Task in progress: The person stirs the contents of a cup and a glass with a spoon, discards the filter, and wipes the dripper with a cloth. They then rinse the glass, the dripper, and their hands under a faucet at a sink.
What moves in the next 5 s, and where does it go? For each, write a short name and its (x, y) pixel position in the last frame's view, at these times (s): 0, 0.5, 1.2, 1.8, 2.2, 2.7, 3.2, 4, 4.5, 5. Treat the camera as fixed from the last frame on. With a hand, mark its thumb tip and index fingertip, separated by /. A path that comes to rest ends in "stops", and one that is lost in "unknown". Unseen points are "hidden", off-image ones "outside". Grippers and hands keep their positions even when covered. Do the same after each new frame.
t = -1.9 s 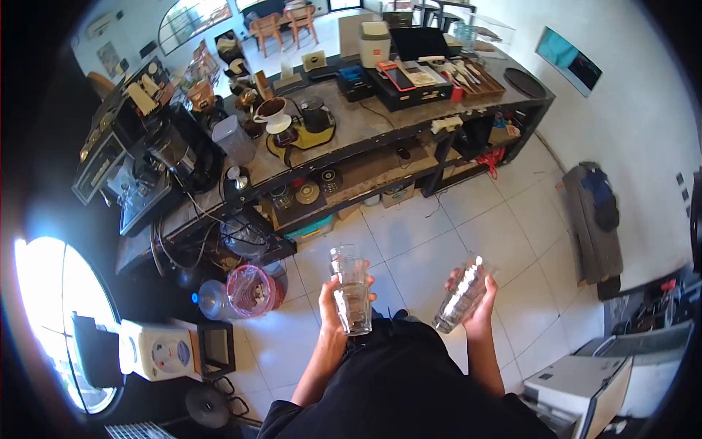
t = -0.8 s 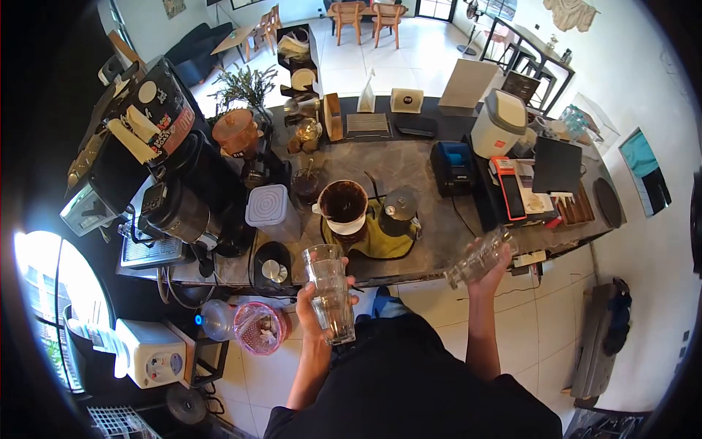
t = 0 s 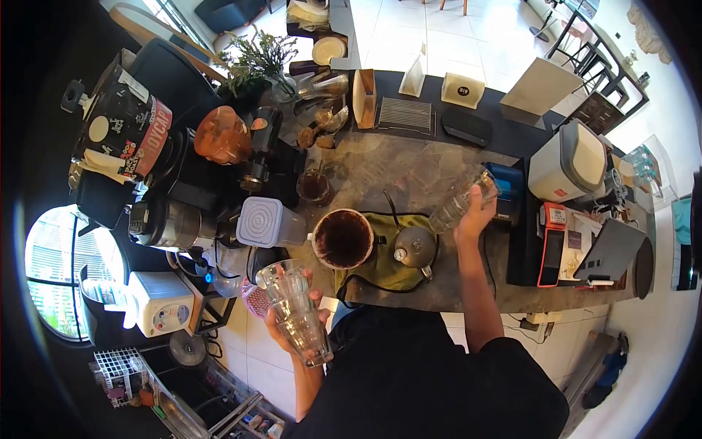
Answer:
clear drinking glass: (444, 216) (438, 199) (441, 169) (441, 161) (442, 159) (444, 154) stops
clear drinking glass: (456, 205) (445, 185) (445, 156) (446, 147) (446, 147) (445, 144) (440, 131) (406, 147) (407, 149) (408, 143)
clear drinking glass: (468, 194) (451, 179) (446, 153) (448, 143) (449, 140) (449, 138) (447, 123) (410, 141) (410, 140) (403, 121)
clear drinking glass: (480, 183) (456, 169) (449, 146) (450, 135) (451, 133) (450, 132) (450, 116) (411, 134) (410, 133) (401, 110)
clear drinking glass: (282, 280) (278, 267) (283, 263) (284, 259) (288, 265) (286, 272) (286, 270) (282, 269) (286, 266) (286, 266)
clear drinking glass: (293, 303) (288, 290) (293, 287) (294, 282) (297, 288) (298, 294) (296, 291) (292, 291) (296, 288) (296, 287)
clear drinking glass: (304, 326) (299, 313) (304, 309) (305, 305) (307, 310) (308, 315) (307, 311) (301, 312) (306, 309) (306, 309)
clear drinking glass: (314, 349) (309, 336) (313, 332) (315, 328) (315, 333) (316, 337) (315, 333) stops
left hand: (267, 311)/(277, 270) (260, 298)/(274, 258) (264, 294)/(277, 256) (267, 292)/(280, 253) (269, 297)/(283, 258) (269, 302)/(281, 263) (268, 299)/(281, 262) (265, 297)/(276, 262) (268, 295)/(281, 259) (270, 296)/(282, 258)
right hand: (475, 186)/(483, 177) (441, 175)/(461, 164) (429, 153)/(461, 139) (430, 148)/(467, 125) (434, 149)/(477, 114) (436, 151)/(474, 110) (433, 131)/(472, 91) (399, 151)/(421, 118) (402, 149)/(415, 107) (393, 124)/(400, 88)

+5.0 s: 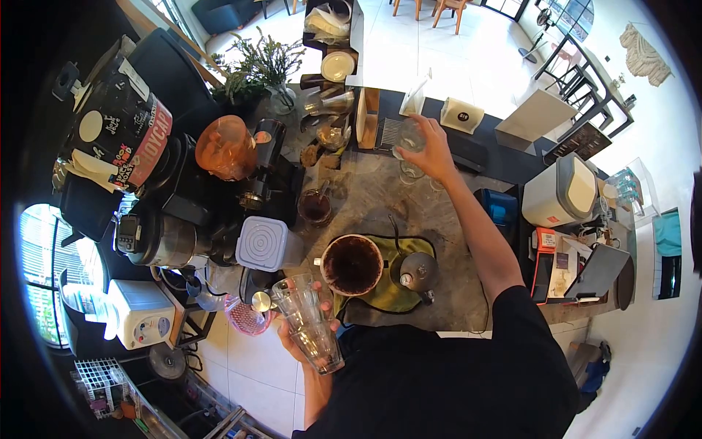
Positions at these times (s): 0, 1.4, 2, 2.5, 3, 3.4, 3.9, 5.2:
clear drinking glass: (409, 146) hidden hidden (390, 160) stops
clear drinking glass: (411, 136) (359, 145) (354, 154) (362, 156) stops
clear drinking glass: (295, 292) (290, 288) (289, 288) (294, 286) (307, 283) (303, 282) (306, 282) (386, 273)
clear drinking glass: (306, 314) (302, 311) (302, 311) (304, 309) (315, 306) (312, 307) (314, 306) (383, 301)
clear drinking glass: (317, 336) (314, 332) (314, 333) (315, 330) (323, 329) (321, 331) (324, 330) (378, 325)
clear drinking glass: (327, 357) (324, 353) (324, 353) (325, 352) (331, 351) (330, 353) (333, 354) (376, 348)
left hand: (279, 324)/(289, 283) (275, 318)/(284, 278) (276, 317)/(284, 278) (278, 315)/(286, 277) (288, 312)/(298, 273) (284, 315)/(292, 275) (286, 316)/(294, 274) (367, 298)/(381, 263)
right hand: (401, 150)/(412, 114) (352, 160)/(357, 130) (355, 172)/(354, 141) (380, 178)/(386, 137) (384, 182)/(394, 143) (385, 176)/(392, 143) (410, 182)/(412, 142) (378, 272)/(367, 244)

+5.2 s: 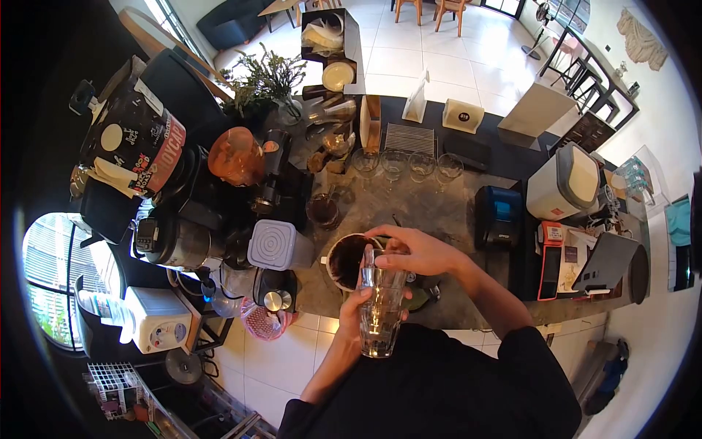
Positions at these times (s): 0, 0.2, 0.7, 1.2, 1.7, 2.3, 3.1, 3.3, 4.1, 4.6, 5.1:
clear drinking glass: (385, 267) (392, 246) (360, 184) stops
clear drinking glass: (383, 293) (384, 292) (373, 291) (368, 291) (384, 291) (399, 181) (390, 189) stops
clear drinking glass: (380, 317) (379, 319) (373, 316) (370, 316) (381, 318) (379, 315) (377, 312) (391, 308) (429, 188) (422, 192) (420, 192)
clear drinking glass: (377, 340) (376, 344) (369, 341) (367, 341) (378, 343) (376, 346) (376, 343) (387, 341) (399, 330) (404, 329) (452, 279)
left hand: (367, 290)/(382, 258) (368, 296)/(384, 254) (356, 293)/(377, 252) (352, 292)/(376, 254) (371, 292)/(395, 268) (363, 299)/(383, 260) (360, 295)/(381, 259) (375, 291)/(396, 266) (383, 277)/(409, 264) (394, 288)/(403, 261) (459, 265)/(450, 235)
right hand: (377, 265)/(368, 241) (386, 241)/(375, 219) (363, 200)/(355, 165) (363, 203)/(363, 174) (400, 293)/(365, 253) (397, 195)/(401, 160) (384, 212)/(396, 195) (400, 301)/(371, 265) (422, 204)/(435, 166) (414, 205)/(426, 184) (450, 315)/(451, 236)

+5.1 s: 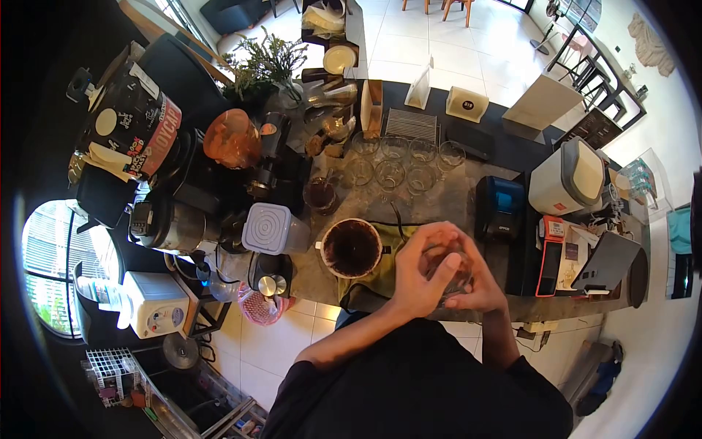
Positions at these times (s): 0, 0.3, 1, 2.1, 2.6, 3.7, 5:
clear drinking glass: (448, 270) (468, 233) (452, 184) stops
dark gooseneck kettle: (419, 259) (419, 259) (419, 259) (419, 259) (419, 259) (421, 257) (454, 267)
left hand: (456, 256)/(448, 224) (443, 277)/(430, 245) (344, 291)/(340, 284) (338, 282)/(325, 266) (341, 280)/(340, 271) (317, 266)/(323, 246) (370, 284)/(366, 254)
right hand: (444, 308)/(449, 225) (462, 242)/(476, 201) (439, 193)/(464, 173) (600, 234)/(609, 216) (594, 239)/(604, 222) (427, 285)/(432, 281) (470, 281)/(464, 302)

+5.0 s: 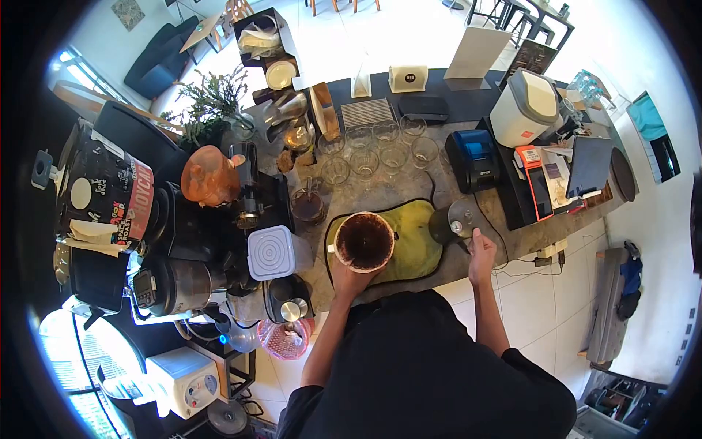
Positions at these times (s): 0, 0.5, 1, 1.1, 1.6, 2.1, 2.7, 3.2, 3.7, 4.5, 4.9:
dark gooseneck kettle: (456, 222) (459, 220) (437, 229) stops
white coffee dripper with filter on glass server: (364, 241) (366, 243) (369, 242) (372, 242) (359, 243) (357, 238) (357, 238) (356, 238) (354, 238) stops
metal spoon: (308, 190) (308, 190) (308, 190) (308, 190) (310, 190) (312, 192) (312, 195) (315, 191) (322, 185) (359, 234) (366, 240)
left hand: (385, 270)/(371, 243) (383, 270)/(366, 241) (380, 268)/(363, 242) (385, 268)/(368, 240) (375, 261)/(350, 237) (372, 259)/(351, 235) unknown
right hand: (476, 229)/(478, 250) (478, 227)/(480, 248) (475, 189)/(474, 191) (408, 177)/(409, 170) (317, 190)/(319, 183) (328, 195)/(328, 191) (329, 196)/(328, 193) (334, 191)/(335, 189) (344, 177)/(348, 183) (390, 235)/(374, 228) (393, 244)/(381, 238)

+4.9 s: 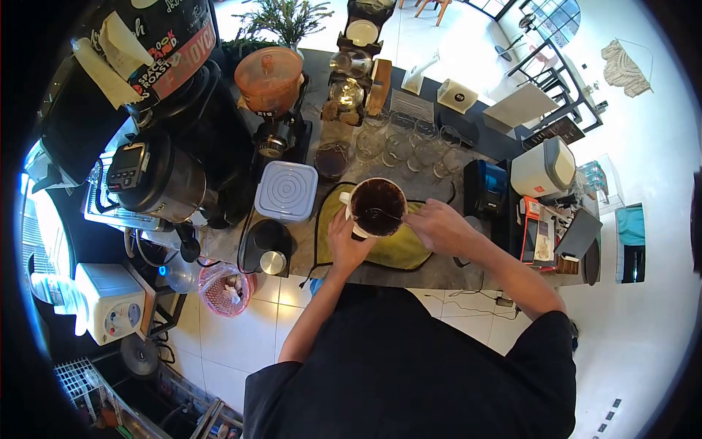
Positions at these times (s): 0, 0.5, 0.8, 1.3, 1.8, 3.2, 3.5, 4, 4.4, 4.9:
metal spoon: (389, 216) (393, 222) (392, 224) (401, 191) (346, 153) (366, 142) (397, 195) (386, 219) stops
right hand: (415, 230)/(406, 220) (412, 228)/(410, 228) (414, 231)/(412, 236) (426, 193)/(421, 199) (363, 151)/(363, 152) (398, 144)/(398, 151) (426, 198)/(428, 194) (408, 238)/(405, 233) (395, 233)/(399, 230) (401, 227)/(404, 233)

